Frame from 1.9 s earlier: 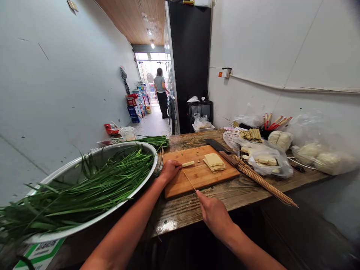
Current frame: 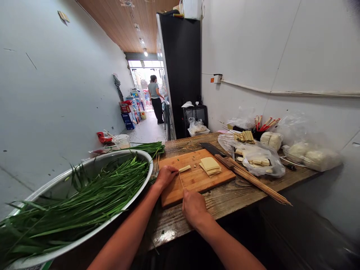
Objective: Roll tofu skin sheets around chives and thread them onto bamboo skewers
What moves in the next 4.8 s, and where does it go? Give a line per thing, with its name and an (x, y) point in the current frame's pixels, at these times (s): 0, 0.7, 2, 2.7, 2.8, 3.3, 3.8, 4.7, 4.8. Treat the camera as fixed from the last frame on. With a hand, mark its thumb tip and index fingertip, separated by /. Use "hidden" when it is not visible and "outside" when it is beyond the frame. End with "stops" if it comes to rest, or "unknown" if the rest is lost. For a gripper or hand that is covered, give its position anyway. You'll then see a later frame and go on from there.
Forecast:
bamboo skewer: (182, 183) (181, 182) (164, 197) stops
tofu skin roll with chives: (184, 169) (184, 169) (171, 174) stops
tofu skin sheet: (210, 164) (210, 164) (209, 163) (201, 156) (195, 158) (187, 179) (185, 185) stops
left hand: (177, 172)/(180, 171) (177, 173)/(180, 172) (206, 169)/(208, 170) (197, 156)/(198, 158) (190, 158)/(192, 160) (181, 192)/(184, 192) unknown
right hand: (189, 198)/(186, 196) (185, 188)/(184, 186) unknown

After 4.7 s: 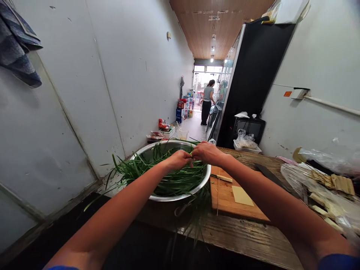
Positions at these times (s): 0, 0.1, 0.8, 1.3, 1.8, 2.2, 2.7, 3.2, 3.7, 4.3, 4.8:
small bunch of chives: (190, 156) (193, 153) (191, 149) (192, 153) (197, 146) (200, 150) (199, 151) (199, 153) (203, 155) (236, 156) (268, 167)
left hand: (194, 160)/(193, 166) (196, 156)/(195, 161) (189, 150)/(187, 154) (191, 152)/(189, 157) (198, 151)/(200, 155) (202, 151)/(200, 156) (202, 157)/(200, 160) (203, 159)/(199, 163) (205, 163)/(202, 166) (236, 156)/(233, 159) (269, 168)/(263, 171)
right hand: (194, 158)/(194, 159) (199, 154)/(195, 152) (198, 150)/(196, 150) (200, 161)/(199, 163) (202, 148)/(203, 149) (218, 143)/(211, 137) (207, 155)/(200, 142) (206, 159)/(201, 148) (204, 161)/(204, 159) (239, 159)/(238, 161) (271, 174)/(272, 176)

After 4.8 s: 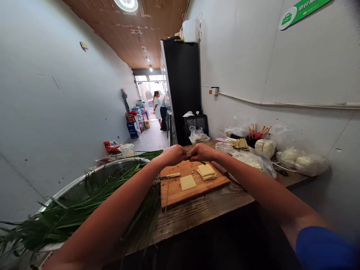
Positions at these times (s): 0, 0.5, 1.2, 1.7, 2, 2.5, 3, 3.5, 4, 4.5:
small bunch of chives: (188, 157) (189, 158) (189, 167) (189, 176) (188, 184) stops
left hand: (187, 158)/(186, 161) (187, 158)/(189, 160) (188, 170)/(194, 172) (188, 177)/(190, 175) (187, 184)/(188, 184) (188, 185)/(189, 189) (191, 185)/(191, 189) (191, 190)/(190, 188) (190, 188)/(188, 189) (189, 187)/(187, 189)
right hand: (191, 161)/(193, 163) (190, 159)/(193, 160) (194, 168)/(191, 163) unknown

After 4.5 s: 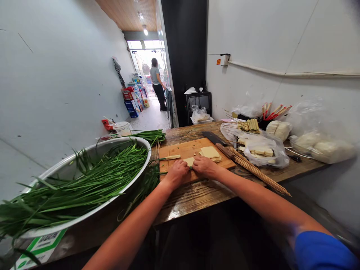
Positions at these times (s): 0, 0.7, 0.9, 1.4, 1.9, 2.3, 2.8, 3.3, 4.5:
small bunch of chives: (190, 168) (160, 174) (160, 174) hidden hidden hidden (162, 172) stops

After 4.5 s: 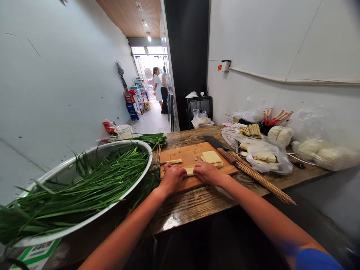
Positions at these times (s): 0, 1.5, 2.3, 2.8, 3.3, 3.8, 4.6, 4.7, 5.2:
bamboo skewer: hidden hidden hidden (170, 210) (160, 190) (184, 250) (197, 193) stops
tofu skin roll with chives: (175, 161) (175, 161) (175, 161) (176, 177) (176, 198) (178, 227) (201, 184) stops
left hand: (186, 174)/(186, 177) (184, 172)/(186, 175) (183, 172)/(183, 176) (183, 170)/(183, 172) (184, 170)/(184, 171) (184, 170)/(184, 172) (184, 169)/(186, 169) (184, 169)/(186, 169) (184, 170)/(185, 173)
right hand: (195, 175)/(196, 176) (193, 171)/(194, 172) (171, 205)/(174, 206) (169, 227)/(173, 233) (161, 197)/(156, 201) outside (208, 216)/(202, 205) stops

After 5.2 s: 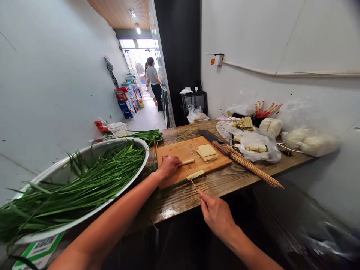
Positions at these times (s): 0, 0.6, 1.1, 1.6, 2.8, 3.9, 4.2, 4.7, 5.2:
bamboo skewer: (193, 183) (192, 183) (191, 183) (190, 183) (186, 179) (184, 172) (188, 181) (185, 173) (186, 161)
tofu skin roll with chives: (195, 175) (194, 174) (194, 174) (193, 174) (191, 170) (189, 163) (191, 162) (186, 160) (185, 152)
tofu skin sheet: (187, 162) (188, 162) (187, 162) (187, 161) (188, 161) (188, 160) (191, 158) (185, 156) (184, 147)
small bunch of chives: hidden hidden hidden hidden (161, 172) hidden hidden (174, 161) hidden
left hand: (181, 163)/(182, 166) (180, 162)/(182, 163) (180, 162)/(182, 164) (179, 162)/(182, 164) (179, 162)/(182, 163) (182, 159)/(185, 159) (188, 165)/(189, 154) (176, 163)/(178, 161) (176, 152)/(179, 152)
right hand: (204, 201)/(198, 192) (202, 201)/(197, 191) (200, 202)/(195, 192) (198, 203)/(194, 193) (193, 196)/(190, 186) (187, 183)/(188, 175) (189, 188)/(190, 179) (191, 186)/(190, 189) (192, 172)/(192, 173)

